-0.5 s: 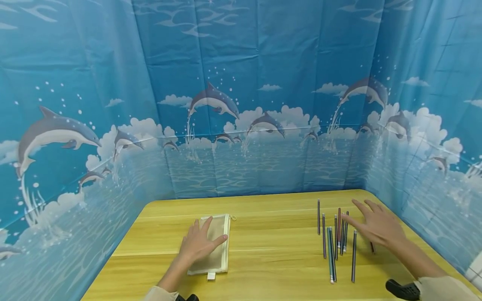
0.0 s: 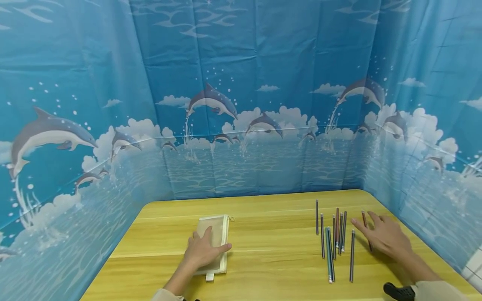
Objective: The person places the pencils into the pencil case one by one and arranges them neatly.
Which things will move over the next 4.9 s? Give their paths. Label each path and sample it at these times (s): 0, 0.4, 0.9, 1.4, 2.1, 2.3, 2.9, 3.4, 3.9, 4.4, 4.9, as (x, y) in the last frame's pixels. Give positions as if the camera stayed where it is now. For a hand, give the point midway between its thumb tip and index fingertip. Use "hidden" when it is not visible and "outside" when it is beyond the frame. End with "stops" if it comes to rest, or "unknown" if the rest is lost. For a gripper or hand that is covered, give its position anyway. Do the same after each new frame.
red striped pencil: (368, 232) (368, 232) (369, 232) (371, 230) (375, 228) (374, 226) (349, 221) (327, 220) (306, 220) (287, 223) (267, 232)
left hand: (227, 235) (226, 236) (227, 237) (226, 237) (226, 238) (225, 237) (218, 240) stops
right hand: (370, 218) (374, 228) (376, 231) (379, 232) (379, 226) (377, 225) (354, 220) (332, 218) (313, 219) (294, 222) (274, 232)

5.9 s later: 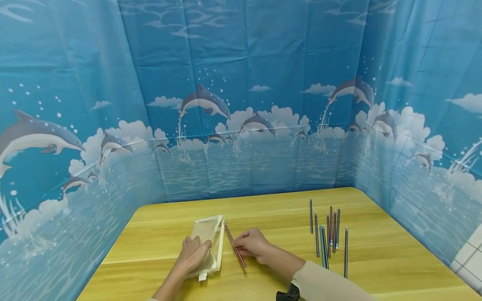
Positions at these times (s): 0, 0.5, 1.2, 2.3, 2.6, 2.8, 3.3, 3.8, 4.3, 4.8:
red striped pencil: (235, 244) (223, 245) (212, 245) (205, 240) stops
right hand: (240, 243) (228, 238) (219, 239) (222, 239) (227, 238) (234, 236) (259, 230) (284, 227) (315, 228) (337, 228)

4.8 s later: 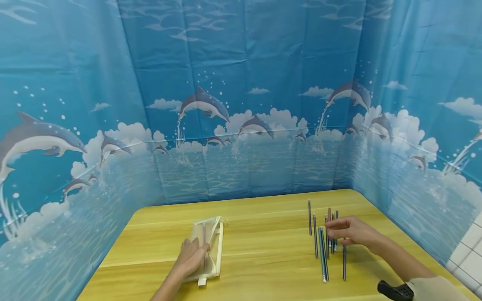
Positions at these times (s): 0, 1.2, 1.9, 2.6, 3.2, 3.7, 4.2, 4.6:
dark blue striped pencil: (345, 258) (341, 253) (352, 253) (357, 252) (346, 240) (331, 234) (320, 232) (306, 233)
right hand: (335, 229) (352, 236) (355, 239) (355, 236) (346, 225) (334, 220) (323, 220) (309, 219)

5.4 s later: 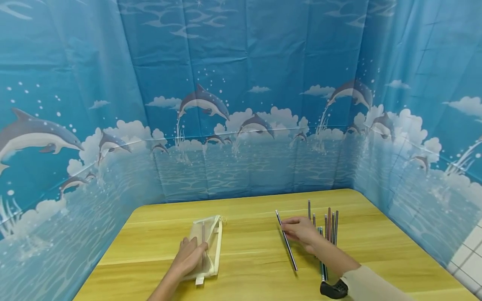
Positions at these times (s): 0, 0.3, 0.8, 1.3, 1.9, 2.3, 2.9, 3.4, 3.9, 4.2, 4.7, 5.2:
dark blue striped pencil: (286, 240) (273, 242) (250, 248) (237, 252) (226, 251) (218, 253) (210, 250) stops
right hand: (289, 225) (275, 227) (252, 233) (239, 237) (229, 234) (223, 233) (219, 232) (221, 232) (224, 229) (229, 225) (237, 223) (253, 219)

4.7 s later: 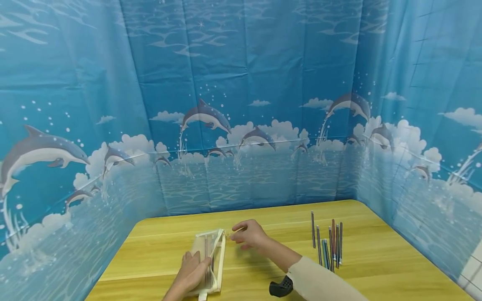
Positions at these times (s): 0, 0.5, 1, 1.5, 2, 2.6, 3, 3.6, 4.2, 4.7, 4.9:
dark blue striped pencil: (341, 243) (341, 243) (341, 243) (341, 243) (341, 243) (341, 243) (338, 240) (344, 240) (348, 237) (340, 232) (336, 231)
right hand: (239, 234) (255, 230) (280, 224) (302, 225) (326, 225) (347, 229) (348, 232) (351, 237) (351, 229) (343, 223) (341, 221)

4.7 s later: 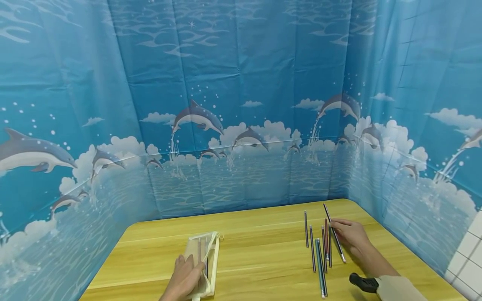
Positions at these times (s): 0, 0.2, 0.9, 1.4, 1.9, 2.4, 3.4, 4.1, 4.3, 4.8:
dark blue striped pencil: (334, 233) (331, 232) (311, 229) (296, 235) (289, 238) (275, 243) (246, 255) (220, 267) (215, 265) (206, 265)
right hand: (336, 222) (334, 220) (315, 218) (301, 221) (293, 224) (279, 227) (248, 241) (224, 255) (219, 252) (214, 255)

